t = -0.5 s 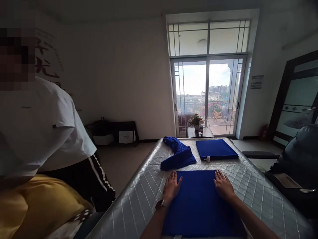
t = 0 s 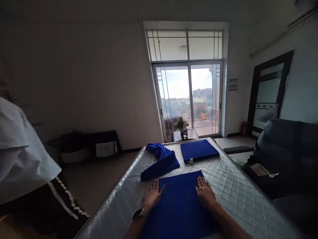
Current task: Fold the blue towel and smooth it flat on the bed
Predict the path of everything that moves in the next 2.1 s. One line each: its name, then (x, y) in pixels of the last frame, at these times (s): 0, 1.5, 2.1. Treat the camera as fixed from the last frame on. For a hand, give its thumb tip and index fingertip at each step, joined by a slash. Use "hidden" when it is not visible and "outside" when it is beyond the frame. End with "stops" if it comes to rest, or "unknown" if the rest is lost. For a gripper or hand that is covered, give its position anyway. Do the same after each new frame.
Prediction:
left hand: (165, 185)/(158, 180) (159, 210)/(160, 198) (193, 225)/(191, 202)
right hand: (197, 187)/(198, 178) (198, 211)/(199, 196) (203, 226)/(203, 210)

